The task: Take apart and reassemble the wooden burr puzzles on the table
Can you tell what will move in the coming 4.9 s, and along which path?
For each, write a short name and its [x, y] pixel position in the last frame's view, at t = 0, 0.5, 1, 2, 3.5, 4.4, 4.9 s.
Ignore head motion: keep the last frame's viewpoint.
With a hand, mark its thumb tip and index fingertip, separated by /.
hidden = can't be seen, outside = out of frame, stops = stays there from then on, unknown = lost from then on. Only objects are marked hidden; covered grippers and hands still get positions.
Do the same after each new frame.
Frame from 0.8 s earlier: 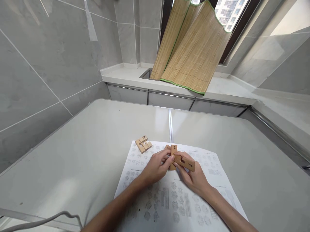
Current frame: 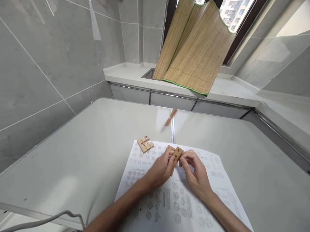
brown wooden plank with closed slot, marked 2: [176, 158] [174, 156] [173, 154] [171, 165] stops
brown notched wooden plank: [170, 150] [169, 149] [168, 148] [179, 156] stops
left hand: [175, 156]/[178, 160] [172, 155]/[175, 157] [170, 153]/[172, 153] [152, 179]/[152, 172] outside/[111, 230] outside outside
right hand: [184, 159]/[181, 163] [182, 156]/[179, 160] [180, 155]/[180, 157] [201, 190]/[194, 182] outside/[218, 218] outside/[213, 220] [206, 223]/[204, 195]

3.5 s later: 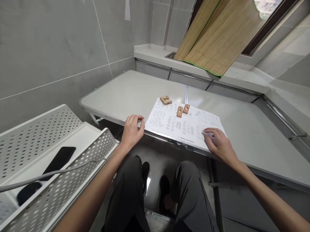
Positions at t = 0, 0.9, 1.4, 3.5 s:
left hand: [143, 123]/[144, 121] [123, 184]/[128, 182] [117, 139]/[123, 138] [123, 108]/[123, 109]
right hand: [207, 138]/[204, 134] [199, 148]/[200, 140] [195, 138]/[197, 130] [205, 140]/[204, 130]

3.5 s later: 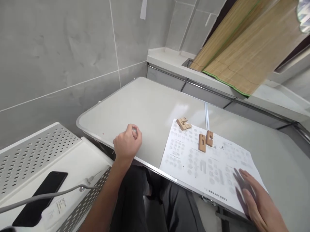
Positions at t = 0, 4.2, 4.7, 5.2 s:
left hand: [136, 131]/[135, 131] [144, 131]/[136, 132] [145, 127]/[141, 131] [209, 144]/[205, 142]

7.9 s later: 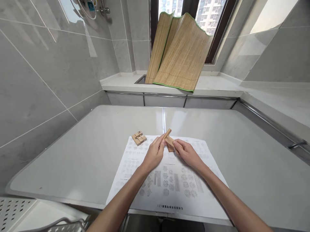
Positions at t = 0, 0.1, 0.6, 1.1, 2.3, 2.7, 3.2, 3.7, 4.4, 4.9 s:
brown notched wooden plank: [170, 142] [170, 142] [171, 146] [168, 140] [166, 138] [167, 138] [168, 139] [162, 139] [163, 144] [162, 145]
brown notched wooden plank: [170, 148] [170, 148] [170, 148] [170, 148] hidden hidden hidden [169, 143] [168, 141] [177, 131]
left hand: [165, 140]/[169, 132] [165, 141]/[170, 132] [165, 143]/[170, 133] [161, 139]/[164, 130] [162, 146]/[167, 132] [162, 144]/[168, 132] [162, 135]/[161, 129] [159, 133]/[162, 134] [159, 133]/[164, 135] [160, 133]/[162, 137]
right hand: [173, 141]/[177, 151] [172, 141]/[176, 151] [173, 140]/[172, 152] [173, 141]/[172, 149] [170, 143]/[166, 144] [170, 143]/[165, 142] [171, 141]/[167, 143] [174, 141]/[172, 143] [173, 145]/[172, 144] [184, 132]/[181, 134]

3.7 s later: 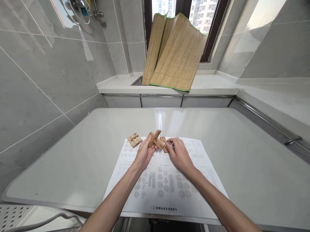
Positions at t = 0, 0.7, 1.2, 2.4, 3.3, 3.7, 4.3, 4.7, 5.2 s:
brown wooden plank with closed slot, marked 2: [155, 138] [157, 139] [158, 141] [159, 145] [151, 157] [149, 160] [150, 162] [154, 155] [162, 141]
brown notched wooden plank: [156, 141] [157, 146] [156, 147] [157, 153] [151, 157] [149, 160] [151, 162] [154, 154] [162, 140]
brown notched wooden plank: [165, 145] [164, 143] [172, 133] [160, 146] [151, 156] [148, 158] [149, 160] [153, 153] [162, 140]
left hand: [152, 135]/[157, 136] [153, 135]/[158, 137] [153, 136]/[156, 139] [155, 139]/[160, 146] [155, 144]/[156, 148] [152, 146]/[153, 152] [154, 147]/[151, 153] [156, 141]/[160, 149] [151, 136]/[162, 136]
right hand: [168, 143]/[167, 145] [168, 146]/[167, 146] [177, 133]/[175, 135] [165, 149]/[161, 146] [155, 157]/[154, 162] [154, 160]/[152, 165] [154, 163]/[151, 169] [158, 158]/[155, 166] [164, 145]/[160, 150]

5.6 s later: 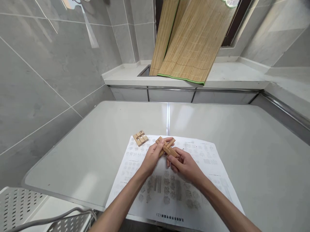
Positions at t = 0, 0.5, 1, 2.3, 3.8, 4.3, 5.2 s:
brown wooden plank with closed slot, marked 2: [169, 145] [152, 149] [164, 152] [216, 141] stops
brown notched wooden plank: [167, 148] [151, 151] [163, 152] [214, 140] stops
brown notched wooden plank: [167, 148] [152, 152] [163, 152] [214, 140] stops
bunch of pale notched wooden sticks: [139, 139] [139, 139] [139, 139] [139, 139] [167, 145] [171, 149] [171, 149]
pale notched wooden stick: [144, 136] [144, 136] [144, 136] [144, 136] [173, 143] [181, 146] [181, 148]
left hand: [164, 140]/[172, 140] [144, 139]/[157, 143] [152, 146]/[163, 143] [151, 160]/[154, 163] [176, 155]/[174, 135] [182, 162]/[180, 138] [176, 158]/[173, 138]
right hand: [167, 155]/[167, 159] [170, 150]/[174, 163] [166, 156]/[164, 161] [216, 139]/[213, 146] [182, 140]/[179, 144] [180, 141]/[179, 140] [181, 142]/[183, 146]

